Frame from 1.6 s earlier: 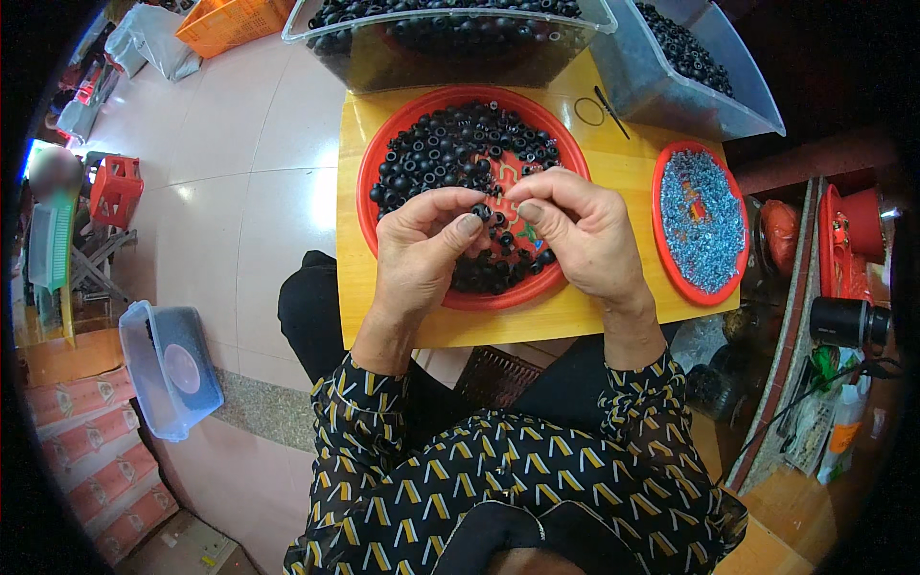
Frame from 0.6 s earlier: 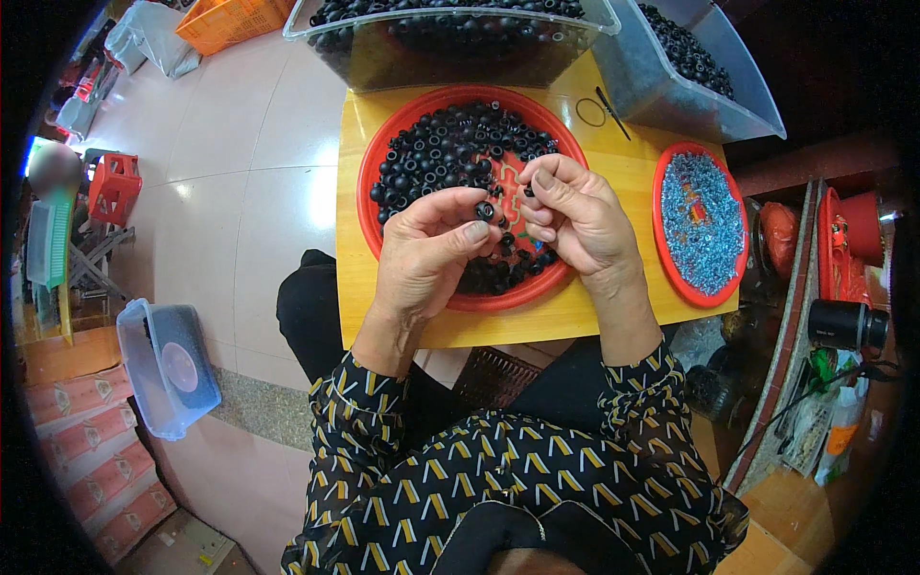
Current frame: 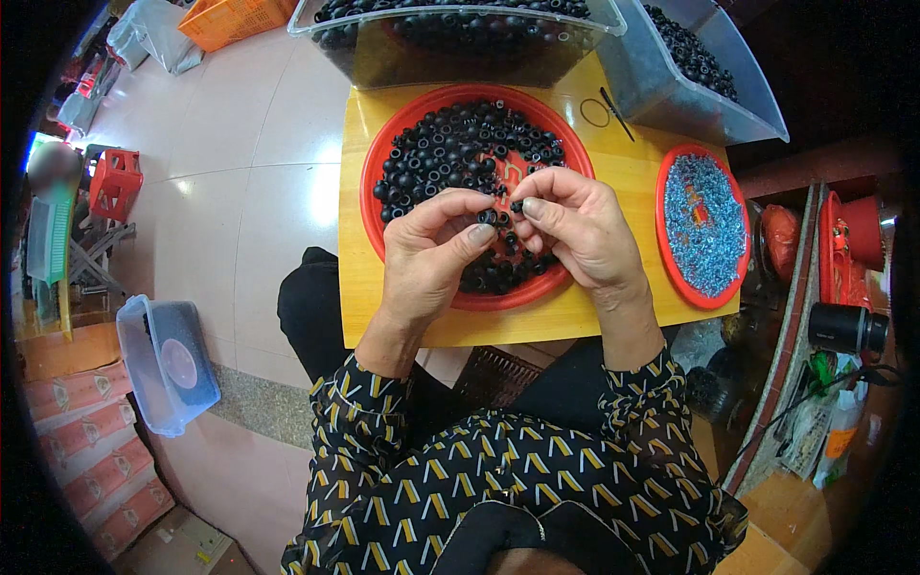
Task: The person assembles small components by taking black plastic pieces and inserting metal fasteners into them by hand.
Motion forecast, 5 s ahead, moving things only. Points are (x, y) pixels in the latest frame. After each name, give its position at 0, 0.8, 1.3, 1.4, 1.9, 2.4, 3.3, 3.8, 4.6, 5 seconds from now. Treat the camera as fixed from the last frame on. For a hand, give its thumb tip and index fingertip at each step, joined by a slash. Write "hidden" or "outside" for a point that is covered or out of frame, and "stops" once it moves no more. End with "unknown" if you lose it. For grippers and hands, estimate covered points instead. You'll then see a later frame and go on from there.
black plastic bead: (489, 217) (492, 230) (498, 246) (499, 244) (505, 235) hidden hidden hidden hidden hidden
small black insert: (517, 206) (504, 220) hidden hidden hidden hidden hidden hidden hidden hidden
left hand: (489, 231)/(487, 198) (499, 245)/(496, 219) (501, 259)/(505, 239) (504, 254)/(506, 236) (507, 246)/(509, 224) (462, 213)/(464, 200) (464, 223)/(468, 198) (478, 244)/(493, 216) (452, 208)/(451, 183) (439, 202)/(450, 181)
right hand: (529, 201)/(517, 197) (514, 223)/(508, 217) (513, 241)/(506, 245) (513, 237)/(508, 243) (523, 223)/(513, 236) (646, 91)/(626, 91) (514, 212)/(509, 199) (504, 227)/(504, 219) (506, 172)/(499, 156) (505, 185)/(501, 171)

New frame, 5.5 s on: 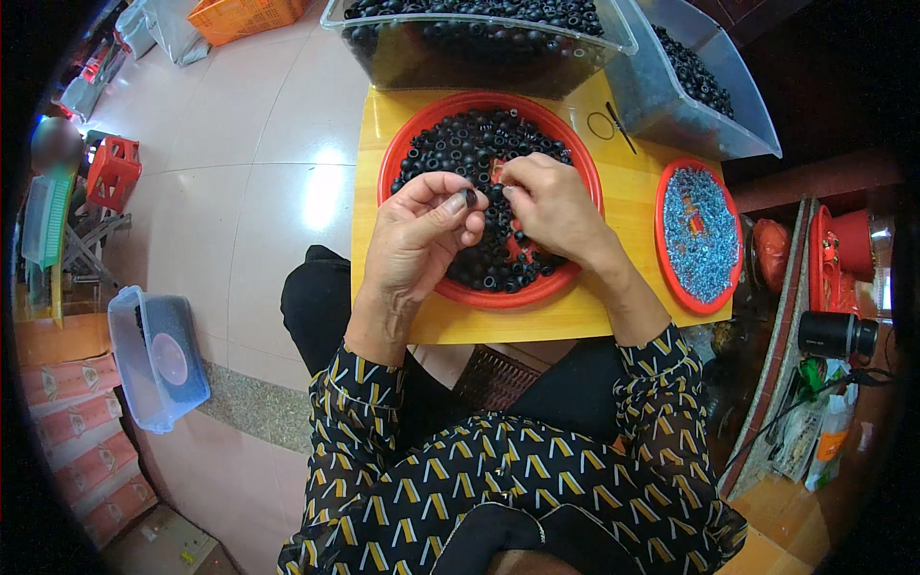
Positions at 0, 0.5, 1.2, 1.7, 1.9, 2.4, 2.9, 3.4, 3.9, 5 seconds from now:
black plastic bead: (469, 198) (484, 207) (462, 189) (465, 191) (467, 192) (483, 208) (501, 222) (503, 227) (504, 224) (498, 220)
left hand: (457, 196)/(464, 183) (479, 212)/(484, 194) (449, 192)/(456, 170) (454, 192)/(461, 172) (461, 196)/(466, 175) (482, 214)/(487, 190) (503, 232)/(504, 209) (503, 233)/(505, 213) (506, 233)/(510, 217) (501, 231)/(503, 211)
right hand: (516, 187)/(511, 180) (504, 215)/(501, 196) (539, 224)/(529, 212) (518, 226)/(507, 213) (518, 226)/(509, 220) (519, 222)/(509, 214) (532, 217)/(527, 215) (524, 220)/(518, 221) (532, 216)/(522, 216) (524, 220)/(525, 219)

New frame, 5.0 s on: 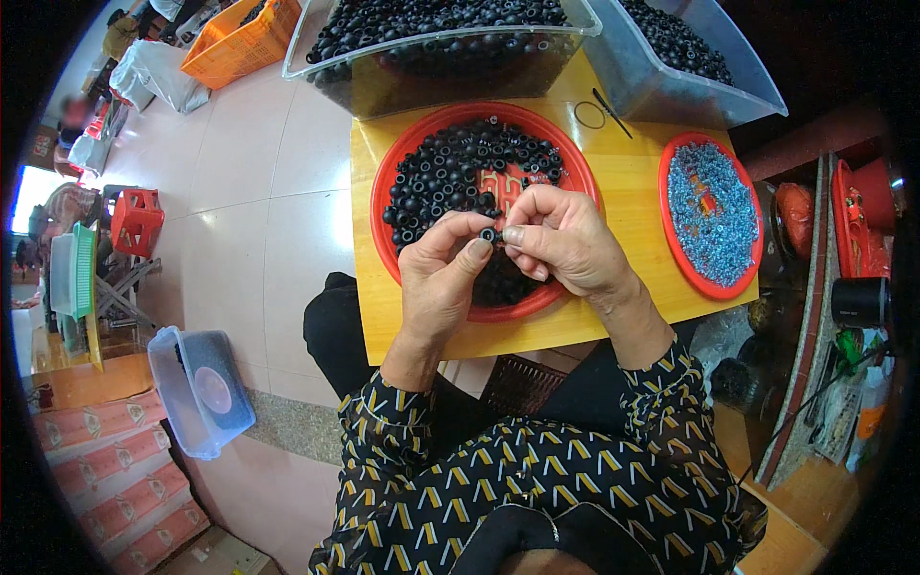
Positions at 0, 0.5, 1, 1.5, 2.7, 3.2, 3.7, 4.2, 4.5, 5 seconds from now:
black plastic bead: (487, 234) (489, 235) (500, 256) (507, 262) hidden hidden hidden hidden hidden hidden
left hand: (491, 245)/(492, 225) (490, 245)/(491, 224) (504, 265)/(502, 244) (517, 271)/(511, 253) (476, 226)/(494, 212) (482, 235)/(494, 226) (489, 229)/(501, 210) (489, 238)/(482, 227) (499, 247)/(491, 225) (496, 239)/(494, 224)
right hand: (510, 232)/(513, 230) (510, 234)/(513, 232) (518, 247)/(505, 251) (521, 258)/(514, 260) (550, 168)/(544, 158) (535, 180)/(533, 174) (534, 185)/(530, 195) (511, 217)/(485, 225) (522, 226)/(494, 233) (514, 216)/(502, 222)

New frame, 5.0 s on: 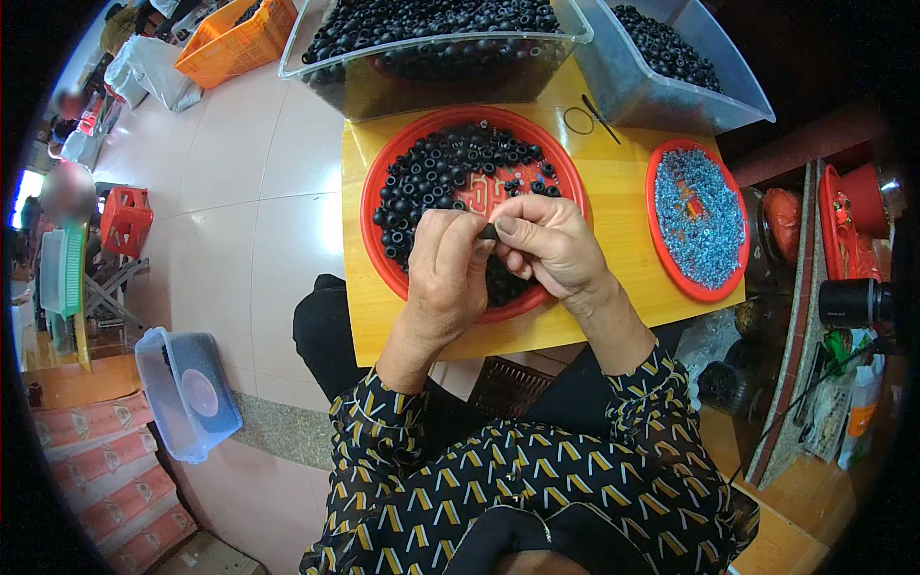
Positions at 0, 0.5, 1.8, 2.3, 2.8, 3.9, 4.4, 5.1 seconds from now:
black plastic bead: (489, 231) (464, 223) (462, 227) (458, 226) (463, 225) (491, 250) (502, 273) hidden
left hand: (486, 241)/(484, 225) (453, 219)/(464, 219) (449, 221)/(462, 214) (444, 220)/(459, 208) (448, 222)/(462, 209) (488, 255)/(492, 235) (509, 283)/(512, 259) (467, 238)/(473, 224)
right hand: (504, 218)/(491, 224) (521, 205)/(525, 196) (528, 225)/(527, 215) (541, 235)/(528, 230) (525, 238)/(524, 228) (504, 252)/(505, 243) (516, 272)/(505, 275) (613, 122)/(600, 122)

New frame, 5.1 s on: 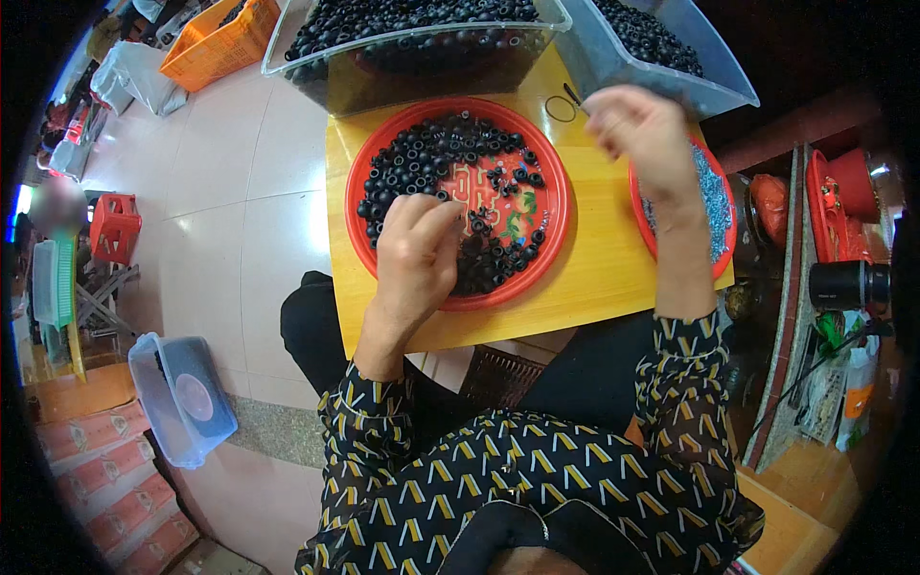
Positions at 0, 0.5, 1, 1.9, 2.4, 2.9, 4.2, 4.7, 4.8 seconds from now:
black plastic bead: hidden hidden hidden (468, 232) (500, 344) (423, 326) (498, 319) (503, 330) (505, 327)
small black insert: hidden hidden hidden hidden hidden hidden (512, 319) (517, 336) (519, 338)
left hand: (454, 227)/(460, 212) (479, 233)/(476, 224) (480, 239)/(484, 227) (458, 241)/(466, 212) (498, 351)/(501, 326) (412, 334)/(415, 310) (493, 329)/(496, 298) (504, 338)/(506, 315) (503, 337)/(508, 315)
right hand: (597, 108)/(585, 108) (504, 217)/(499, 211) (513, 204)/(517, 203) (506, 238)/(500, 228) (509, 350)/(514, 337) (491, 199)/(480, 196) (518, 321)/(516, 307) (524, 334)/(523, 329) (528, 335)/(525, 332)

